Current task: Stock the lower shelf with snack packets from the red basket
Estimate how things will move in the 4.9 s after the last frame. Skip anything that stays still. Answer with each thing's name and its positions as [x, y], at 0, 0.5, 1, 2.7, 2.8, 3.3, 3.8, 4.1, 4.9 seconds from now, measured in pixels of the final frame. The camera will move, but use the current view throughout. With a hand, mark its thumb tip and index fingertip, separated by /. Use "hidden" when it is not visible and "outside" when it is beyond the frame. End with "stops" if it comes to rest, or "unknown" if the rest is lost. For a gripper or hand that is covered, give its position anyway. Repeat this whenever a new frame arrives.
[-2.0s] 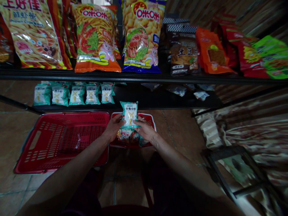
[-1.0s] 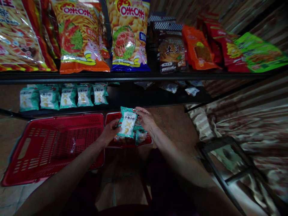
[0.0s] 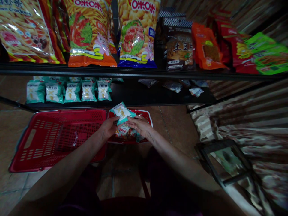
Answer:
teal and white snack packet: [122, 113] [121, 112] [120, 111] [124, 112] [124, 110] [123, 92] [121, 84] [120, 84] hidden
left hand: [120, 117]/[120, 114] [120, 117]/[119, 114] [120, 117]/[119, 112] [126, 116]/[124, 110] [127, 114]/[125, 108] [123, 98]/[121, 94] [119, 89]/[117, 83] [119, 88]/[117, 82] [120, 87]/[120, 83]
right hand: [127, 117]/[129, 117] [127, 117]/[129, 118] [127, 119]/[127, 118] [130, 112]/[130, 111] [130, 111]/[130, 109] [130, 97]/[132, 94] [126, 88]/[128, 83] [125, 86]/[126, 82] [123, 85]/[123, 83]

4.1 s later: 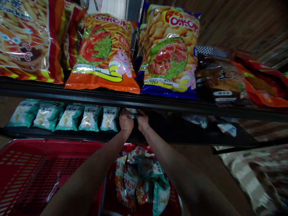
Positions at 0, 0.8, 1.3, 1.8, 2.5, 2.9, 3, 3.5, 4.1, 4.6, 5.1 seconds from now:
teal and white snack packet: [151, 167] [151, 167] [151, 167] [151, 167] [151, 167] [151, 167] [153, 173] [147, 161] [145, 164] [148, 170] [148, 174]
left hand: [127, 116]/[126, 108] [129, 114]/[129, 110] [131, 114]/[129, 109] [131, 115]/[131, 111] [138, 154]/[142, 149] [143, 172]/[137, 167] [143, 169]/[138, 166] [142, 169]/[135, 164] [144, 192]/[137, 180] [141, 201]/[136, 191] [139, 204]/[137, 196]
right hand: [135, 114]/[136, 109] [132, 113]/[132, 110] [133, 114]/[132, 110] [132, 114]/[133, 110] [149, 148]/[145, 146] unknown

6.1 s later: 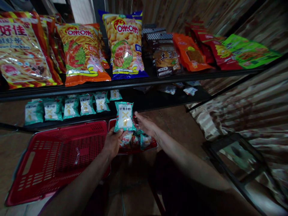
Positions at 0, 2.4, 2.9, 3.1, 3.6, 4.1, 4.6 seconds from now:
teal and white snack packet: [124, 117] [121, 125] [122, 124] [125, 121] [124, 117] [125, 117] [129, 119]
right hand: [134, 113]/[133, 116] [132, 126]/[135, 126] [134, 125]/[136, 124] [136, 123]/[137, 122] [135, 123]/[139, 125] [134, 124]/[138, 126] [137, 117]/[136, 117]

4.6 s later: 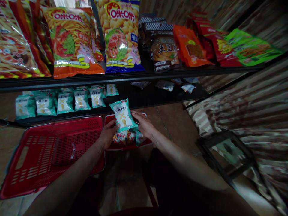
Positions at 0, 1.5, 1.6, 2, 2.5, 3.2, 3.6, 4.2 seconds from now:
teal and white snack packet: [123, 115] [128, 115] [128, 115] [128, 114] [126, 115] [122, 119] [127, 123] [129, 124]
left hand: [122, 125]/[121, 120] [124, 126]/[121, 119] [124, 126]/[121, 119] [124, 125]/[119, 116] [126, 124]/[123, 115] [122, 123]/[121, 117] [126, 129]/[125, 120] [127, 129]/[127, 122]

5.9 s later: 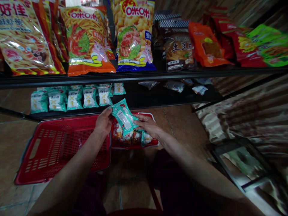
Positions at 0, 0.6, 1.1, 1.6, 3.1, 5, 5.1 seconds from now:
teal and white snack packet: [124, 116] [130, 110] [129, 109] [133, 112] [132, 111] [124, 99] [123, 98]
left hand: [113, 108]/[113, 107] [131, 121]/[129, 117] [131, 123]/[128, 117] [134, 125]/[132, 118] [133, 126]/[133, 118] [120, 107]/[118, 101] [120, 106]/[118, 100]
right hand: [133, 122]/[131, 117] [135, 116]/[136, 113] [135, 116]/[135, 113] [139, 112]/[137, 111] [141, 111]/[136, 111] [126, 104]/[128, 100] [126, 103]/[127, 99]

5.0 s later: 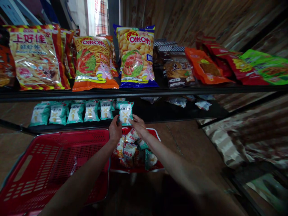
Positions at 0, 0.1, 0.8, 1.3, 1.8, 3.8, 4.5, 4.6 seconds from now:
teal and white snack packet: [126, 113] [125, 112] [123, 110] [123, 108] stops
left hand: [121, 122]/[119, 116] [121, 120]/[119, 114] [119, 117]/[117, 112] stops
right hand: [128, 119]/[129, 115] [127, 117]/[128, 113] [126, 114]/[127, 111] stops

